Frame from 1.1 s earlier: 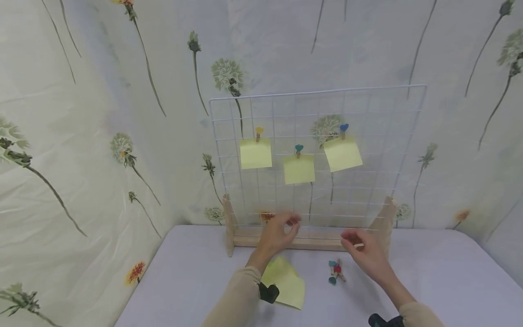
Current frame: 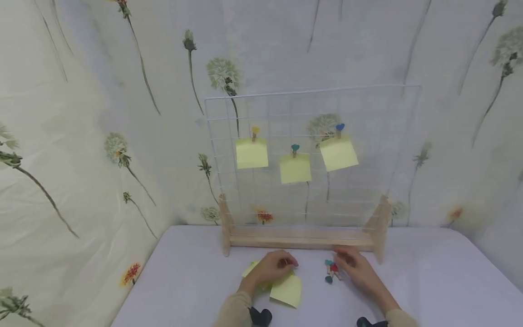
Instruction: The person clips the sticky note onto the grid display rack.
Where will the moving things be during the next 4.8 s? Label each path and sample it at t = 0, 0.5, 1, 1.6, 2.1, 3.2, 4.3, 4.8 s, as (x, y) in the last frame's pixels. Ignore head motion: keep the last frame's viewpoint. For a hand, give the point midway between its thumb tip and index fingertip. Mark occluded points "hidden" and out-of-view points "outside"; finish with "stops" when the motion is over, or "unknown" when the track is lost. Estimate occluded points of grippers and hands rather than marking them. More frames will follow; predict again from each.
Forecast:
yellow sticky note: (287, 290) (287, 290) (288, 289) (290, 285) (288, 274) (280, 260) (273, 254) (270, 246)
wooden clip with purple heart: (336, 263) (336, 263) (336, 263) (336, 263) (335, 264) (357, 298) (354, 295) (352, 283)
left hand: (304, 261) (303, 267) (308, 276) (305, 283) (305, 272) (286, 244) (278, 237) (273, 231)
right hand: (342, 250) (339, 254) (339, 259) (343, 258) (342, 260) (348, 258) (357, 291) (356, 278)

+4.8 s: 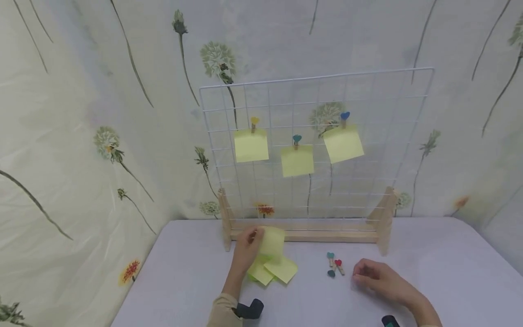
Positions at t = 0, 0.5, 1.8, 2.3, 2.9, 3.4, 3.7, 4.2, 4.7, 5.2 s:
yellow sticky note: (272, 243) (268, 236) (261, 223) (258, 212) (256, 204) (254, 199) (255, 197) (254, 194) stops
wooden clip with purple heart: (356, 277) (359, 259) (321, 257) (314, 252) (302, 253) (299, 242) (296, 231) (282, 209) (274, 196) (266, 180)
left hand: (274, 227) (270, 220) (263, 209) (260, 198) (258, 192) (256, 188) (257, 186) (257, 182) stops
right hand: (361, 273) (360, 255) (330, 254) (317, 248) (307, 250) (306, 239) (302, 228) (291, 207) (285, 193) (278, 177)

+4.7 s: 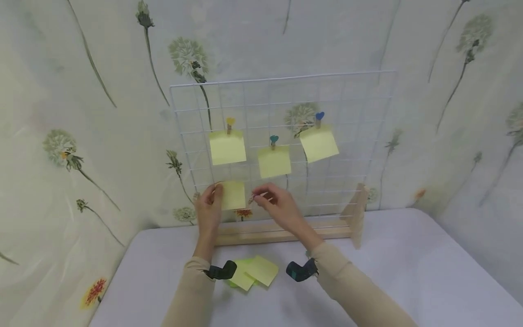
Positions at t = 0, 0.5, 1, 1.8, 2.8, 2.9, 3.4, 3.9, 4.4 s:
wooden clip with purple heart: (253, 198) (244, 182) (239, 177) (236, 177) stops
right hand: (264, 194) (256, 179) (251, 173) (245, 173) stops

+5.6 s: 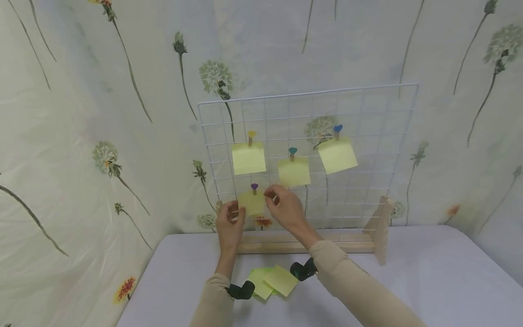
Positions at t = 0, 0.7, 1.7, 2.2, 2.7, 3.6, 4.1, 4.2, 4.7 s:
left hand: (253, 204) (258, 213) (275, 235) (287, 247) (291, 259) (293, 263) (293, 262) (292, 261) (287, 253)
right hand: (276, 195) (289, 209) (305, 235) (319, 245) (342, 247) (352, 253) (353, 251) (353, 251) (347, 257)

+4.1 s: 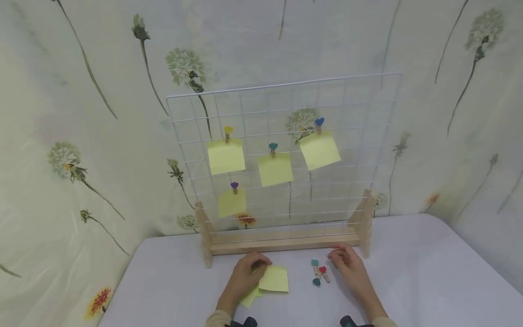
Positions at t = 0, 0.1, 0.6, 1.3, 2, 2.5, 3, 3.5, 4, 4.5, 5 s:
yellow sticky note: (274, 279) (274, 278) (267, 272) (264, 261) (261, 251) (262, 249) (262, 253) (268, 248) (269, 236) (271, 229) (272, 225)
wooden clip with red heart: (324, 273) (324, 273) (324, 273) (324, 273) (324, 274) (325, 276) (326, 266) (319, 262) (311, 257) (308, 242) (303, 235)
left hand: (278, 261) (278, 260) (272, 251) (262, 245) (257, 240) (257, 241) (260, 238) (266, 235) (268, 223) (269, 215) (271, 209)
right hand: (338, 246) (338, 246) (333, 252) (327, 261) (328, 266) (330, 268) (333, 259) (329, 256) (323, 250) (316, 238) (311, 230)

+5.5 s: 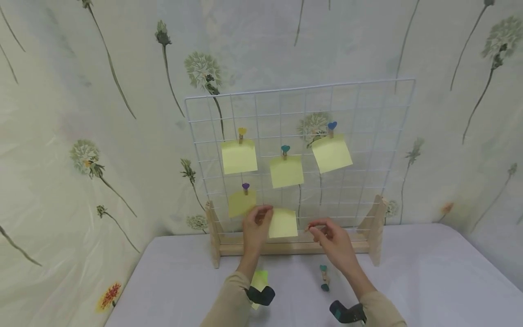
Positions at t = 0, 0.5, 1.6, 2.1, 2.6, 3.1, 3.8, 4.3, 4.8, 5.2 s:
wooden clip with red heart: (309, 229) (299, 220) (290, 205) (289, 203) stops
right hand: (318, 224) (310, 216) (301, 202) (299, 200) (297, 199) (294, 198) (293, 198) (293, 198) (295, 197) (298, 198)

